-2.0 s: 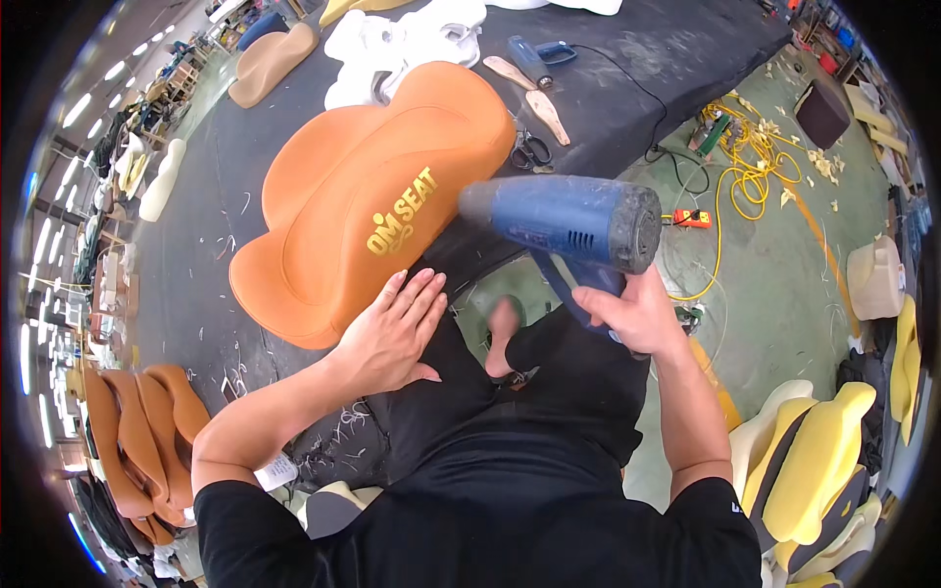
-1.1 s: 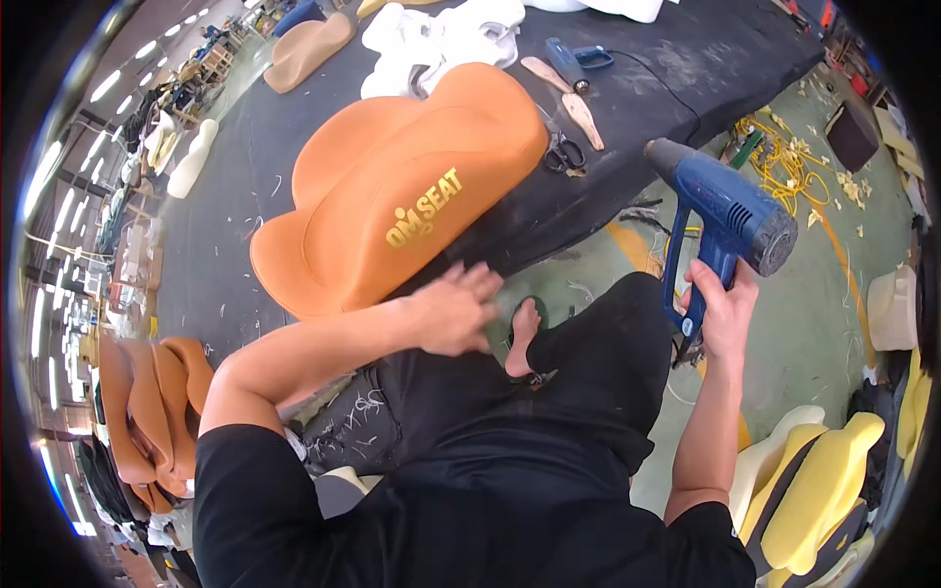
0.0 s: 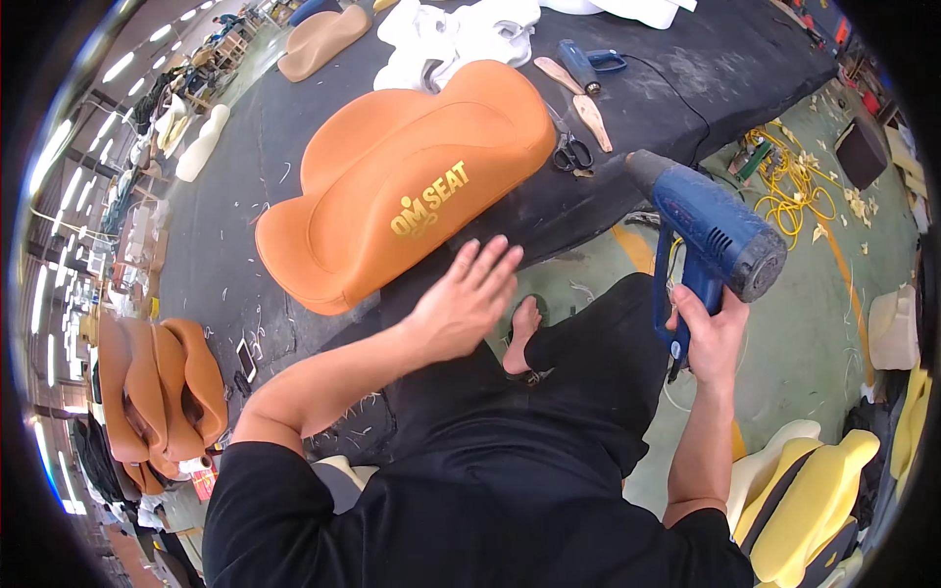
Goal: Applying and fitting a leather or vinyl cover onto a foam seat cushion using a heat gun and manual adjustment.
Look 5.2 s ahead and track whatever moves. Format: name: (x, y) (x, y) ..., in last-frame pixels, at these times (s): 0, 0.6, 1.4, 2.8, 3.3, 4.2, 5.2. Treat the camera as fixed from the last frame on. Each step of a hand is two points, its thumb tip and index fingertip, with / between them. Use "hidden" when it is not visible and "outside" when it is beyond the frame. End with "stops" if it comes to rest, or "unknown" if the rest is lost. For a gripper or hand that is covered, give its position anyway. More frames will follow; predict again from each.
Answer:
orange covered seat cushion: (404, 179) (403, 180) (395, 179) (378, 120) (395, 184) (394, 214) (339, 259)
blue heat gun: (709, 229) (697, 240) (691, 238) (721, 55) (614, 98) (653, 176) (646, 211)
left hand: (487, 326)/(509, 277) (465, 306)/(474, 253) (438, 319)/(438, 274) (464, 151)/(412, 134) (456, 267)/(464, 240) (364, 221)/(384, 230) (328, 368)/(284, 300)
right hand: (681, 286)/(694, 266) (667, 301)/(683, 276) (669, 302)/(682, 276) (671, 151)/(678, 136) (593, 183)/(601, 168) (639, 250)/(653, 223) (617, 295)/(622, 277)

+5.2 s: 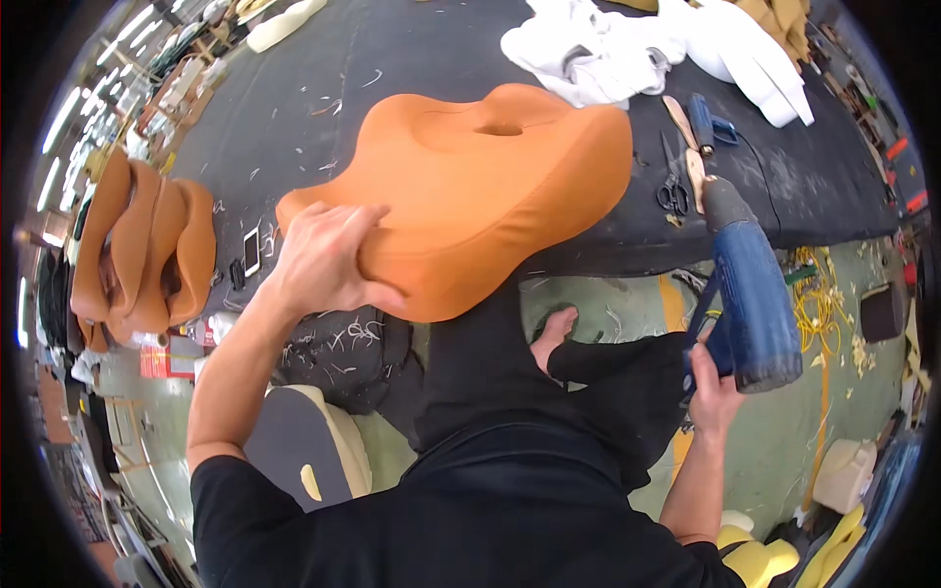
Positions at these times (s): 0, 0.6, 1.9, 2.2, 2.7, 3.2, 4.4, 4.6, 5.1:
orange covered seat cushion: (463, 194) (518, 181) (506, 178) (506, 176) (533, 185) (529, 180) stops
blue heat gun: (750, 294) (694, 339) (743, 322) (746, 322) (746, 324) (711, 272) (704, 265) (720, 240) (712, 264)
left hand: (402, 307)/(384, 209) (463, 265)/(448, 167) (459, 294)/(486, 234) (456, 292)/(482, 229) (446, 232)/(429, 138) (437, 196)/(413, 151) (441, 194)/(418, 151) stops
right hand: (698, 349)/(706, 336) (661, 412)/(673, 363) (704, 379)/(720, 351) (707, 380)/(723, 352) (706, 384)/(721, 352) (677, 344)/(689, 296) (685, 340)/(681, 306) (693, 321)/(688, 289) (686, 342)/(686, 301)

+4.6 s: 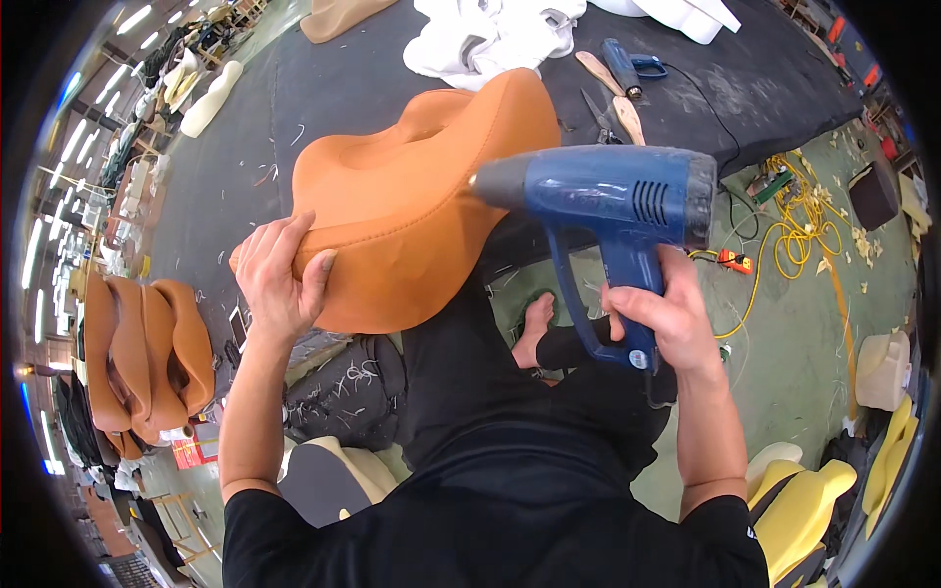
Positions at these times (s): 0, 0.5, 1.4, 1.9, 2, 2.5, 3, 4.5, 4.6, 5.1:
orange covered seat cushion: (412, 203) (411, 202) (419, 196) (417, 188) (412, 186) (412, 186) (387, 206) (362, 214) (360, 213) (366, 223)
blue heat gun: (610, 198) (622, 226) (692, 179) (711, 146) (687, 137) (685, 125) stops
left hand: (332, 248)/(306, 218) (336, 247)/(309, 215) (312, 253)/(294, 220) (274, 272)/(262, 244) (267, 279)/(249, 239) (275, 236)/(261, 215) (328, 198)/(297, 176) (300, 215)/(275, 193) (282, 219)/(259, 189) (208, 258)/(258, 252)
right hand: (619, 294)/(612, 257) (623, 317)/(621, 268) (671, 246)/(676, 229) (684, 172)/(720, 162) (664, 158)/(697, 147) (635, 94)/(661, 73) (546, 152)/(563, 126) (430, 247)/(438, 191) (458, 262)/(461, 248) (438, 259)/(475, 184)

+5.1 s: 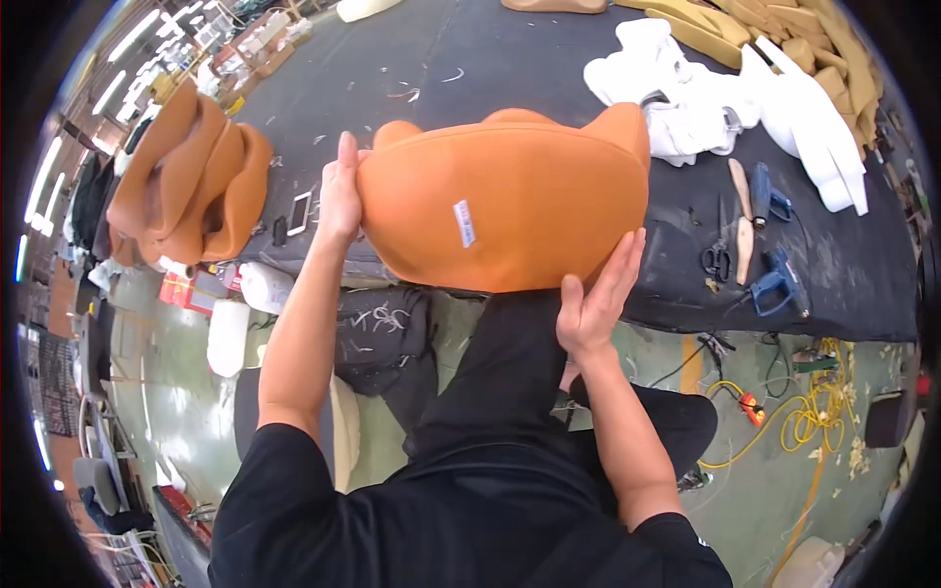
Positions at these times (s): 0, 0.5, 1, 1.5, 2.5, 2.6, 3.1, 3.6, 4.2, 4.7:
orange covered seat cushion: (503, 198) (574, 196) (545, 198) (545, 198) (552, 189) (547, 188) (554, 194) (542, 190) (541, 181) (543, 180)
blue heat gun: (781, 282) (781, 282) (782, 279) (819, 282) (729, 365) (732, 358) (707, 387) (727, 384) (706, 371) (686, 397)
left hand: (343, 135)/(389, 161) (461, 168)/(473, 151) (359, 194)/(366, 183) (576, 352)/(507, 272) (554, 372)/(576, 301) (548, 379)/(571, 307) (544, 386)/(569, 319) (526, 338)/(553, 265) (526, 372)/(559, 307) (512, 364)/(539, 294)
right hand: (566, 274)/(630, 232) (717, 291)/(737, 290) (751, 275)/(766, 294) (802, 318)/(811, 303) (678, 432)/(700, 397) (680, 423)/(700, 386) (670, 452)/(690, 416) (683, 445)/(710, 404) (657, 426)/(667, 405) (648, 445)/(653, 408)

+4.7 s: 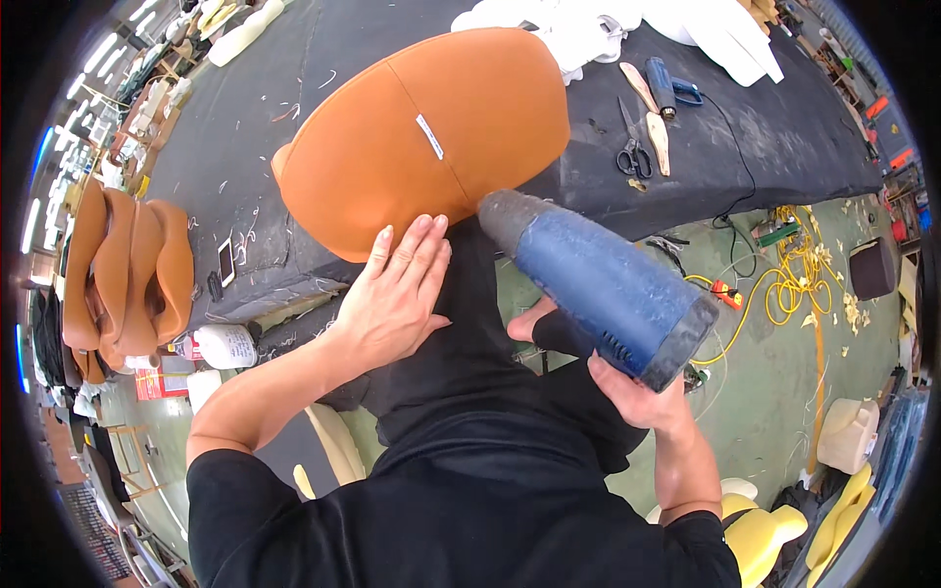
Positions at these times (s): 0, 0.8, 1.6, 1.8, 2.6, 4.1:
orange covered seat cushion: (419, 140) (410, 137) (405, 137) (399, 144) (352, 131) (378, 150)
blue heat gun: (603, 287) (733, 234) (680, 234) (704, 229) (576, 250) (743, 228)
left hand: (444, 324)/(443, 246) (486, 308)/(515, 219) (414, 292)/(408, 241) (393, 257)/(351, 187) (320, 224)/(255, 165) (478, 281)/(504, 227)
right hand: (603, 358)/(589, 317) (687, 309)/(704, 277) (643, 311)/(649, 299) (656, 305)/(672, 280) (604, 325)/(607, 281) (710, 285)/(721, 266)

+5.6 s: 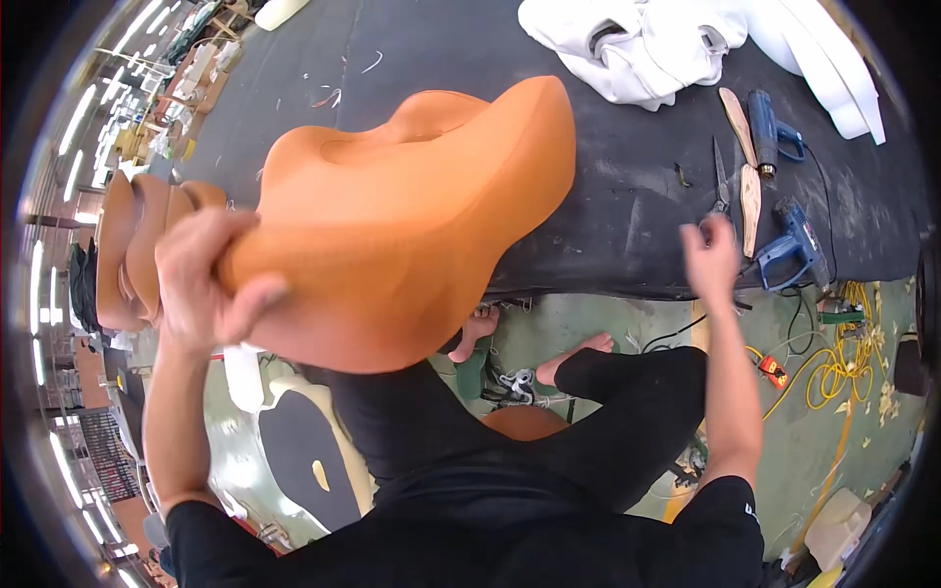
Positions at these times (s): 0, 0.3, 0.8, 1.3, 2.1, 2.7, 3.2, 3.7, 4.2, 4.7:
orange covered seat cushion: (404, 228) (344, 74) (362, 110) (248, 211) (208, 301) (227, 463) (261, 461) (285, 525) (258, 476) (408, 356)
left hand: (290, 274)/(247, 216) outside outside (100, 98)/(145, 93) unknown
right hand: (695, 231)/(715, 224) (516, 241)/(522, 222) (515, 239)/(524, 225) (232, 353)/(215, 330) (283, 427)/(299, 460) (370, 532)/(381, 575) (561, 373)/(582, 394) (507, 556)/(498, 532) (539, 475)/(465, 411) (565, 378)/(534, 357)

